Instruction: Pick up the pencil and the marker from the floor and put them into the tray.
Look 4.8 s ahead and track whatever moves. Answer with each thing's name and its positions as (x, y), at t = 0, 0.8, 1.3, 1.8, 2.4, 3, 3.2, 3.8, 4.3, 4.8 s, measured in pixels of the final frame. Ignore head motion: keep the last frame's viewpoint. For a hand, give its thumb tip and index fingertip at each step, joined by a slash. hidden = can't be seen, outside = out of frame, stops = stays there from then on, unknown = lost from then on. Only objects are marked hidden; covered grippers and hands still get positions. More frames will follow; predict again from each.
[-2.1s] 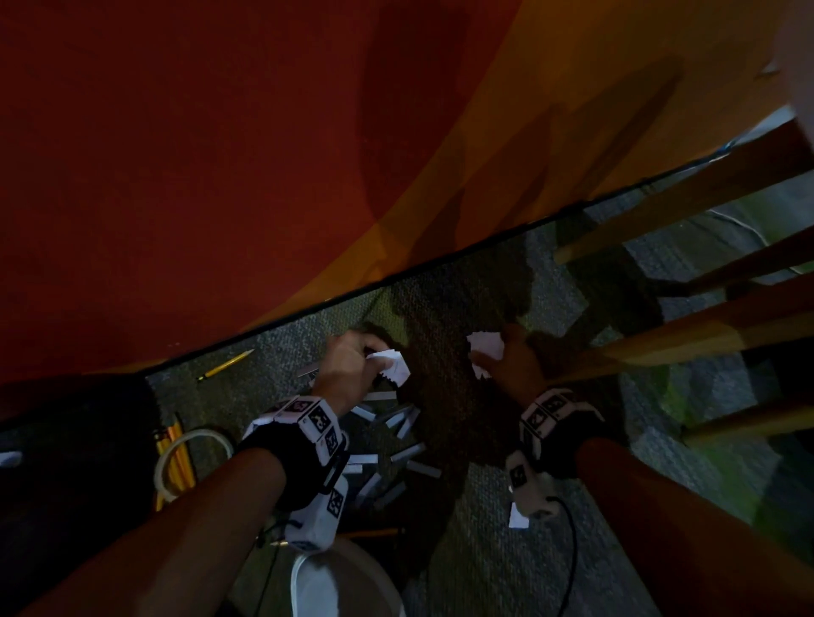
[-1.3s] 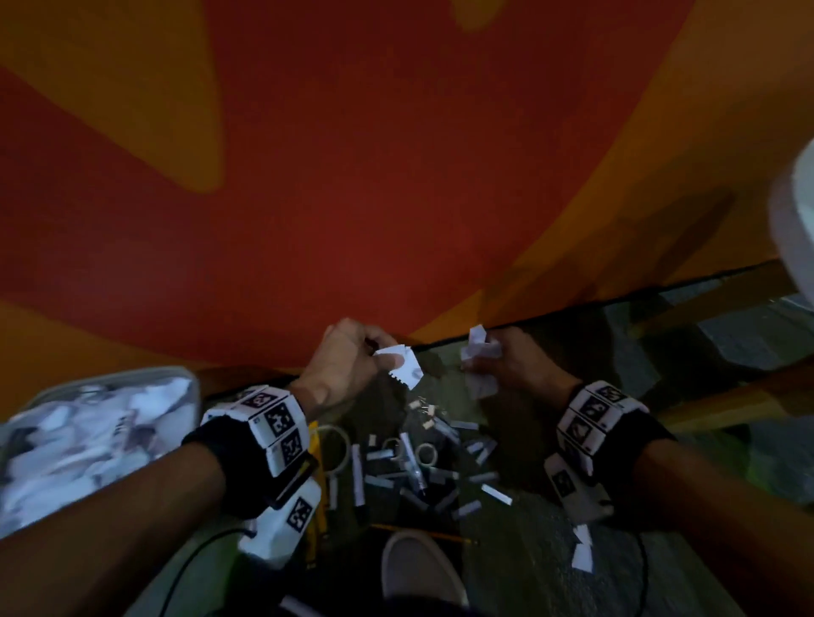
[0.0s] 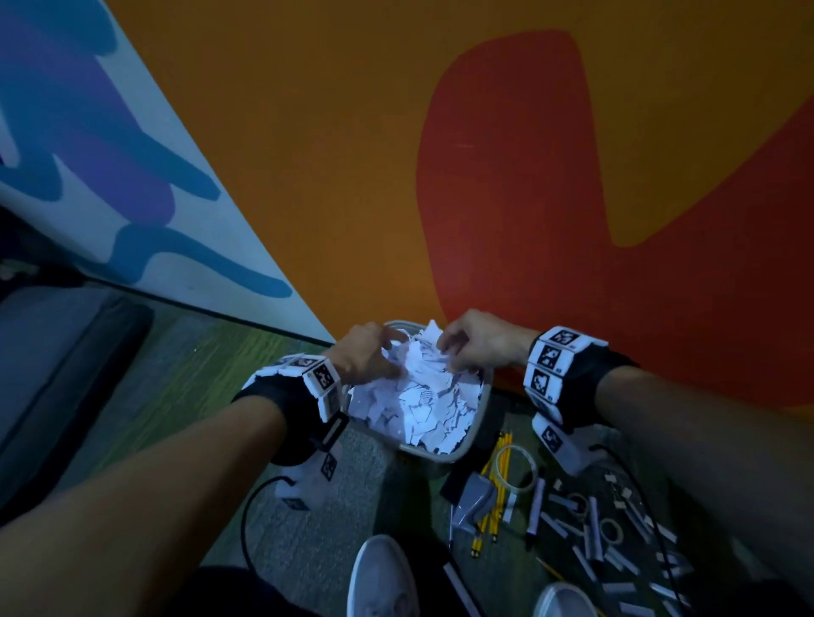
tiny white paper scrap: hidden hidden hidden (798, 557) (772, 556) hidden hidden hidden hidden hidden
long pointed white paper scrap: outside outside outside outside outside outside outside outside outside (754, 513)
left hand: (404, 375)/(406, 345) (564, 300)/(558, 277) (796, 421)/(792, 409) (741, 539)/(747, 533) (709, 565)/(716, 528) outside outside outside outside/(730, 614) (711, 516)/(715, 499)
right hand: (448, 371)/(439, 350) (577, 332)/(574, 324) (803, 427)/(792, 424) (792, 584)/(786, 580) (764, 556)/(773, 557) outside outside outside outside (717, 498)/(723, 499)

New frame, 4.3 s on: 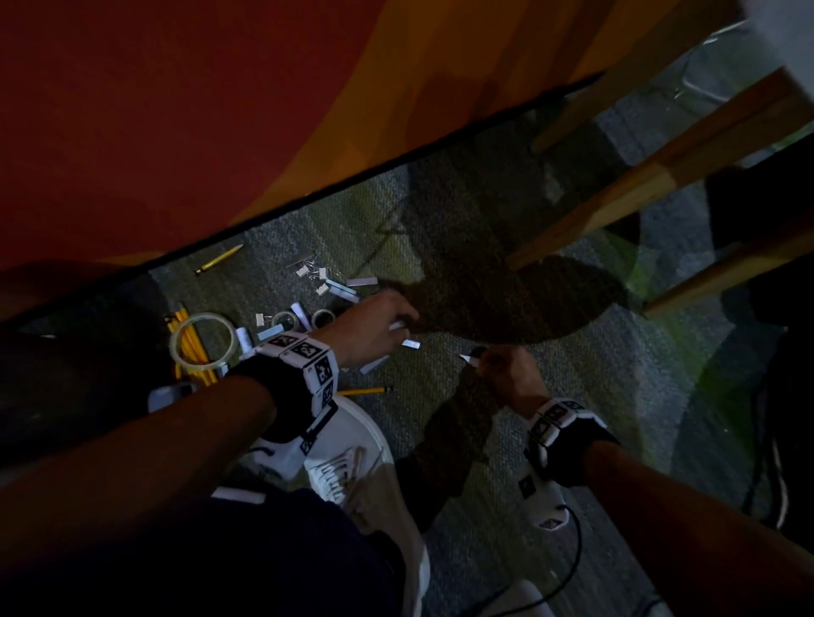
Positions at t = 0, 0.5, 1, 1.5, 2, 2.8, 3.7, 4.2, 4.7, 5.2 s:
long pointed white paper scrap: (469, 360) (246, 264) hidden hidden hidden hidden hidden hidden hidden hidden
silver staple strip: hidden hidden hidden hidden hidden hidden (346, 191) hidden outside hidden
left hand: (406, 328)/(413, 317) (284, 280)/(290, 252) outside outside outside/(33, 313) (304, 363)/(310, 353) (293, 184)/(271, 184) outside unknown
right hand: (476, 368)/(478, 372) (281, 253)/(293, 247) outside outside (203, 311)/(210, 309) (348, 345)/(343, 326) (365, 200)/(360, 169) unknown

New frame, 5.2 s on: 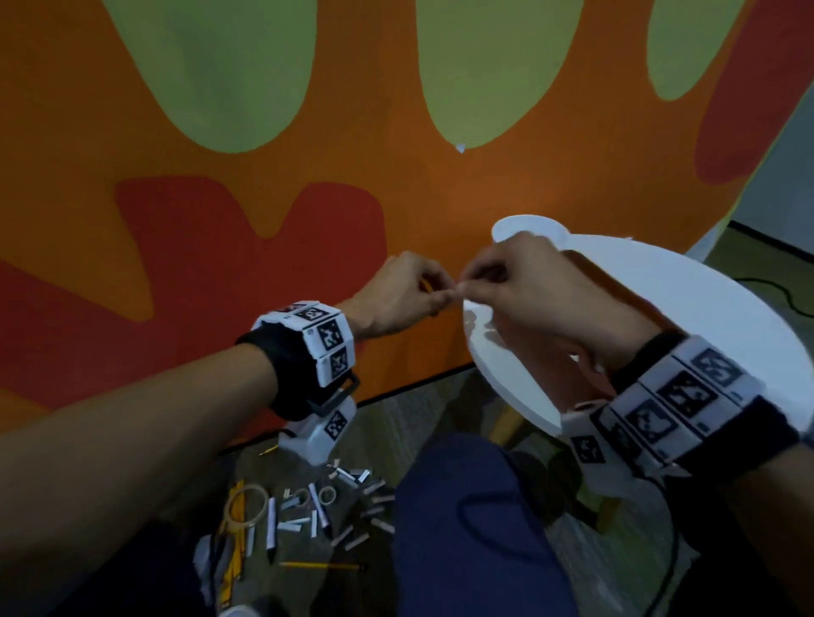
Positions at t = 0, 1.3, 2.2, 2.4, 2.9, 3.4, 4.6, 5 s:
silver staple strip: hidden hidden (319, 455) (300, 404) (298, 269) (499, 267) hidden hidden
silver staple strip: hidden (360, 486) (363, 456) (364, 407) (336, 292) (537, 278) hidden hidden
left hand: (451, 294)/(445, 303) (327, 513)/(333, 510) (312, 462)/(314, 461) (290, 412)/(294, 409) (291, 278)/(293, 273) (490, 271)/(485, 277) (278, 405)/(283, 410) (299, 465)/(305, 471)
right hand: (452, 289)/(451, 292) (373, 487)/(378, 489) (373, 456)/(377, 450) (371, 405)/(378, 403) (348, 295)/(359, 298) (545, 294)/(558, 304) (328, 394)/(327, 402) (341, 455)/(348, 461)

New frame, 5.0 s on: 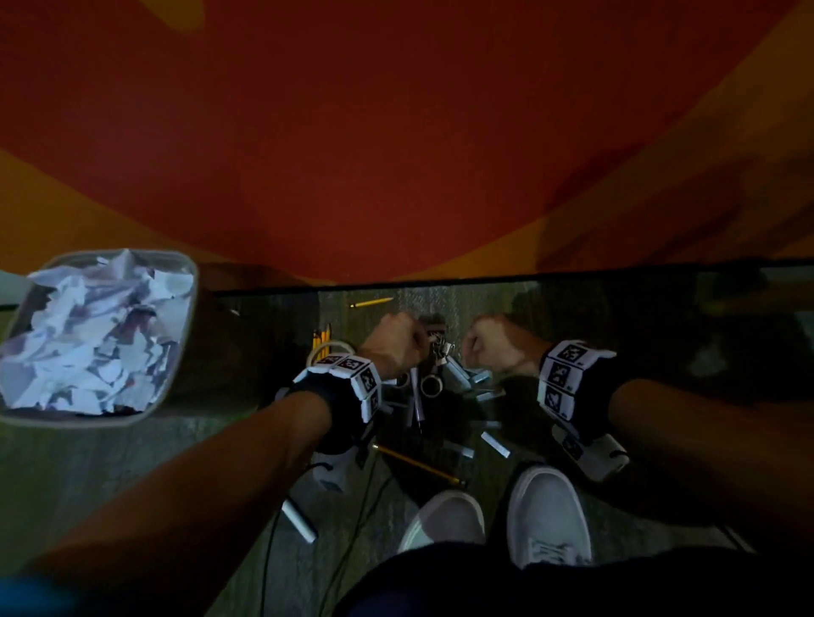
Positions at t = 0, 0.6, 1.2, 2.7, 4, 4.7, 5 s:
silver staple strip: (481, 377) (476, 367) (472, 357) hidden hidden hidden hidden
silver staple strip: hidden hidden hidden hidden (468, 389) (470, 364) (470, 354)
silver staple strip: (459, 371) (459, 371) (459, 371) (459, 371) (459, 371) (488, 357) (500, 351)
left hand: (415, 351)/(423, 363) (449, 371)/(460, 363) (445, 365)/(448, 362) unknown
right hand: (472, 354)/(480, 364) (468, 369)/(481, 376) (487, 371)/(489, 371) unknown

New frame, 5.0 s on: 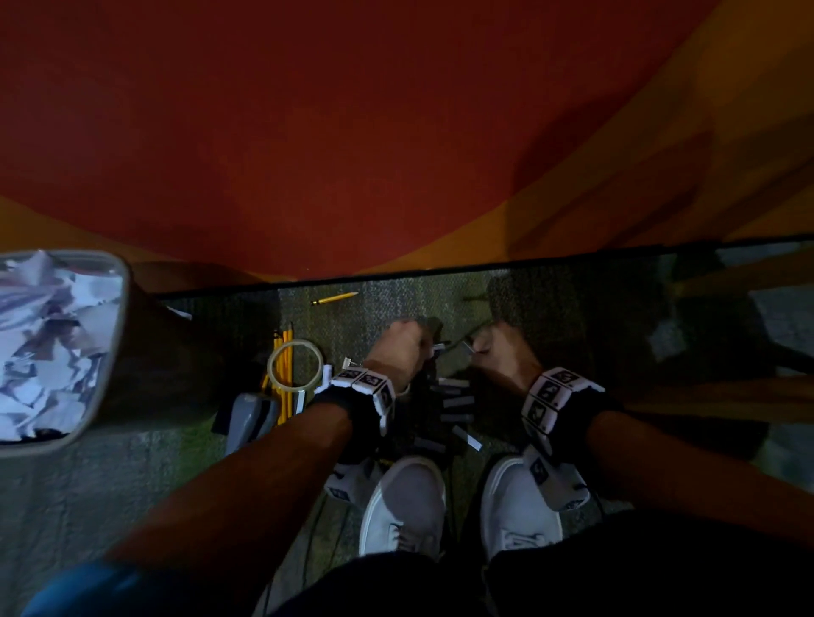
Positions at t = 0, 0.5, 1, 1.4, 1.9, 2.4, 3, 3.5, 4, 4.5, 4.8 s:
silver staple strip: (438, 347) (497, 195) hidden hidden hidden hidden hidden hidden hidden hidden hidden
silver staple strip: (468, 342) (571, 232) hidden hidden hidden hidden hidden hidden hidden hidden hidden
silver staple strip: hidden (446, 393) (446, 393) (446, 393) (446, 393) (446, 393) (446, 393) (440, 377) (517, 210) hidden hidden
silver staple strip: (453, 383) (453, 383) (453, 383) (453, 383) (453, 383) (453, 383) (453, 383) (460, 370) (610, 211) hidden hidden
left hand: (422, 351)/(428, 359) (465, 221)/(474, 199) unknown
right hand: (478, 358)/(480, 358) (601, 250)/(606, 256) unknown

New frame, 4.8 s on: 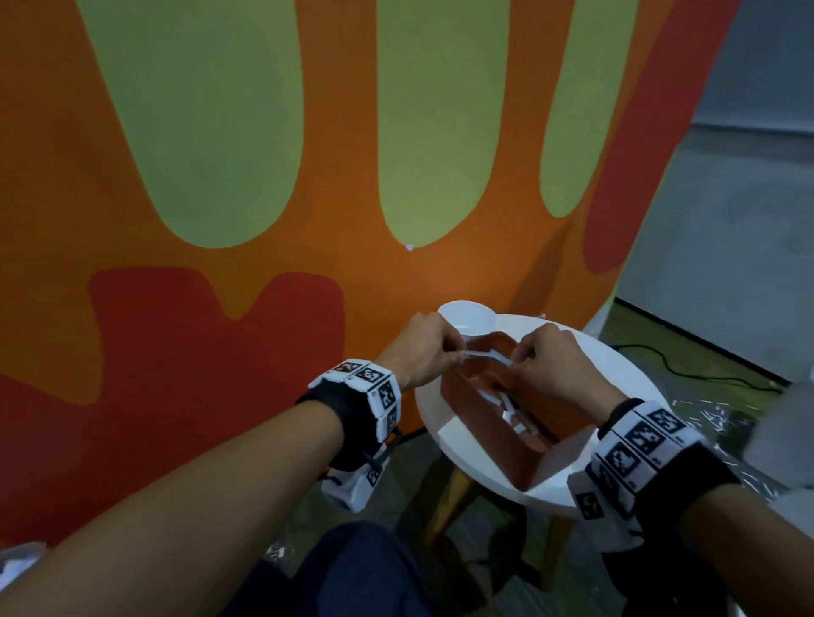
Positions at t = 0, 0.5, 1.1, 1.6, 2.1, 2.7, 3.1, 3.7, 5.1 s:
silver staple strip: (321, 589) (321, 589) (321, 589) (321, 589) (321, 589) (322, 550) (324, 547) (315, 430) hidden
silver staple strip: (321, 603) (321, 603) (321, 603) (321, 603) (321, 603) (321, 603) (313, 577) (275, 430) hidden
left hand: (459, 357)/(463, 362) (388, 354)/(387, 345) (237, 505)/(244, 504) (278, 580)/(287, 580) (313, 607)/(305, 605) (298, 580)/(304, 569) (300, 573)/(307, 566) (271, 435)/(274, 430) (331, 342)/(333, 341)
right hand: (516, 369)/(516, 378) (428, 361)/(426, 360) (286, 492)/(286, 494) (317, 564)/(312, 570) (314, 598)/(322, 586) (331, 552)/(329, 552) (329, 549)/(334, 549) (325, 430)/(324, 431) (371, 346)/(377, 355)

